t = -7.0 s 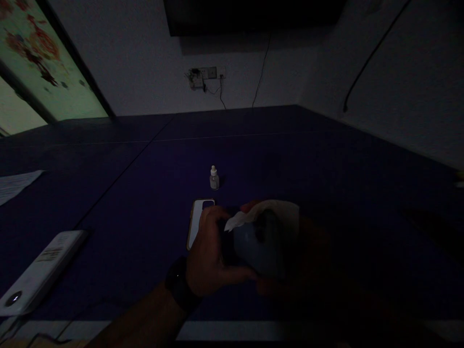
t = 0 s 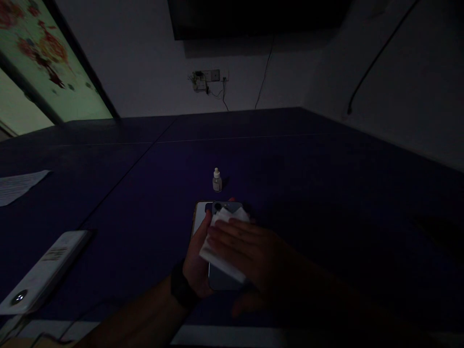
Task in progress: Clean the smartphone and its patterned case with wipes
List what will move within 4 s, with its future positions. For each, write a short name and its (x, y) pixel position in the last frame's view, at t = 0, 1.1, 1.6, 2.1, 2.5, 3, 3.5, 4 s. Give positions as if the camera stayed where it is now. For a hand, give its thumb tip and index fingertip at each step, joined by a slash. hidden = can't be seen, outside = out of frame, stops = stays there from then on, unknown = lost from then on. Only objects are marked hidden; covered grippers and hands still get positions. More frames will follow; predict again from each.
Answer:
blue smartphone: (227, 246) (216, 233) (220, 238) (217, 232) (214, 230) (208, 228) (201, 223) (208, 226)
white wipe: (225, 244) (222, 230) (226, 209) (216, 237) (216, 240) (220, 223) (219, 222) (216, 224)
left hand: (213, 208)/(239, 209) (201, 200)/(232, 200) (204, 203)/(232, 207) (201, 203)/(231, 206) (198, 205)/(228, 202) (192, 203)/(213, 195) (188, 201)/(207, 193) (192, 201)/(216, 196)
right hand: (224, 324)/(210, 241) (225, 298)/(212, 247) (229, 295)/(217, 230) (227, 313)/(209, 255) (228, 318)/(209, 260) (222, 300)/(211, 245) (220, 300)/(209, 242) (222, 314)/(207, 243)

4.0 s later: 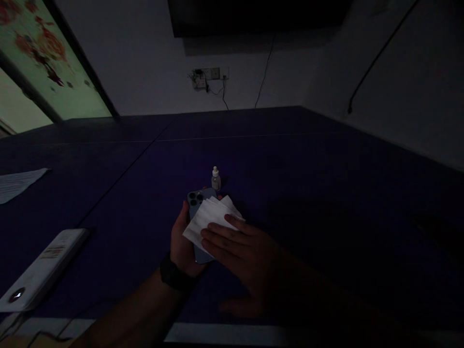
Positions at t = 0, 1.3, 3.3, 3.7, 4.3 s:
blue smartphone: (205, 225) (201, 223) (216, 233) (219, 236) (219, 239)
white wipe: (213, 223) (210, 225) (203, 237) (201, 233) (219, 223)
left hand: (190, 200)/(214, 195) (187, 200)/(213, 194) (207, 219)/(227, 210) (208, 218)/(225, 213) (203, 205)/(231, 204)
right hand: (218, 312)/(204, 242) (221, 282)/(205, 244) (213, 295)/(204, 245) (212, 294)/(203, 242) (220, 267)/(217, 233)

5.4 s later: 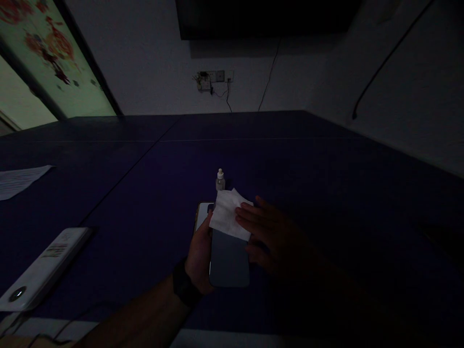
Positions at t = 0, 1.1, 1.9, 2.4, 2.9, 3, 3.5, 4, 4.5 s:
blue smartphone: (230, 247) (234, 255) (233, 259) (234, 254) (235, 254) (235, 254) (234, 252) (233, 252) (234, 257)
white wipe: (231, 214) (224, 209) (217, 223) (226, 215) (224, 208) (224, 206) (224, 210) (230, 214) (218, 214)
left hand: (218, 208)/(243, 210) (229, 216)/(247, 215) (224, 219)/(239, 216) (223, 220)/(238, 214) (228, 214)/(247, 216) (226, 214)/(246, 215) (222, 212)/(230, 206) (225, 211)/(239, 207) (227, 217)/(238, 211)
right hand: (242, 245)/(228, 218) (238, 261)/(227, 215) (240, 258)/(221, 233) (239, 247)/(223, 221) (236, 243)/(226, 211) (234, 244)/(226, 209) (234, 252)/(225, 217) (241, 244)/(229, 224) (233, 254)/(218, 224)

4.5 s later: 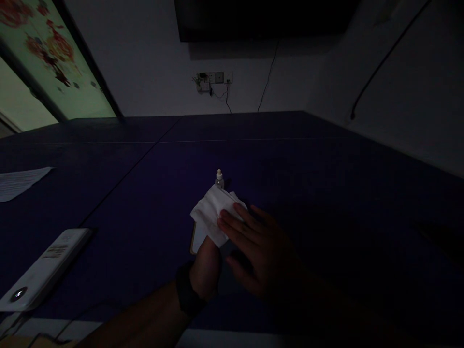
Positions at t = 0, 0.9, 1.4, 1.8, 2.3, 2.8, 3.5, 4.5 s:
blue smartphone: (232, 256) (232, 251) (230, 251) (228, 248) (226, 243) (230, 244) (228, 245) (224, 229)
white wipe: (217, 214) (229, 207) (217, 213) (211, 214) (211, 231) (226, 203) (221, 216) (257, 249)
left hand: (226, 217)/(236, 211) (219, 213)/(239, 211) (216, 212)/(237, 209) (212, 213)/(231, 210) (215, 213)/(232, 209) (215, 210)/(239, 211) (218, 211)/(236, 209) (200, 201)/(225, 198)
right hand: (231, 253)/(216, 224) (239, 237)/(230, 212) (235, 248)/(219, 222) (223, 264)/(212, 228) (222, 278)/(213, 241) (231, 246)/(227, 213) (235, 250)/(220, 227) (234, 219)/(236, 227)

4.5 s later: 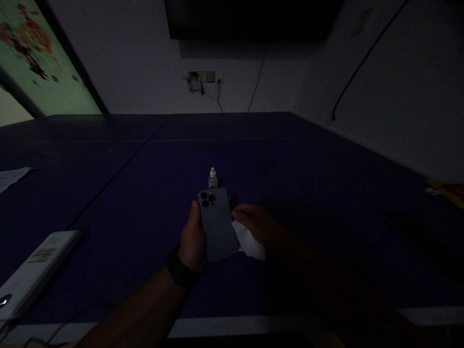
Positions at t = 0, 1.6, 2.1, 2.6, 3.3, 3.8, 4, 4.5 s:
blue smartphone: (218, 224) (240, 227) stops
white wipe: (249, 241) (263, 241) (255, 217) (230, 190) (232, 190) (232, 190) (232, 190) (239, 190)
patterned phone case: (200, 224) (200, 224) (200, 224) (200, 224) (200, 224) (200, 224) (206, 221) (233, 218)
left hand: (195, 198)/(219, 195) (243, 231)/(243, 222) (198, 197)/(202, 188) (186, 196)/(188, 187) (181, 203)/(175, 193) unknown
right hand: (228, 214)/(230, 222) (238, 218)/(257, 226) (244, 194)/(245, 193) (234, 178)/(238, 175) (252, 200)/(257, 189) (253, 194)/(258, 185) (254, 193)/(259, 185) (246, 182)/(245, 183)

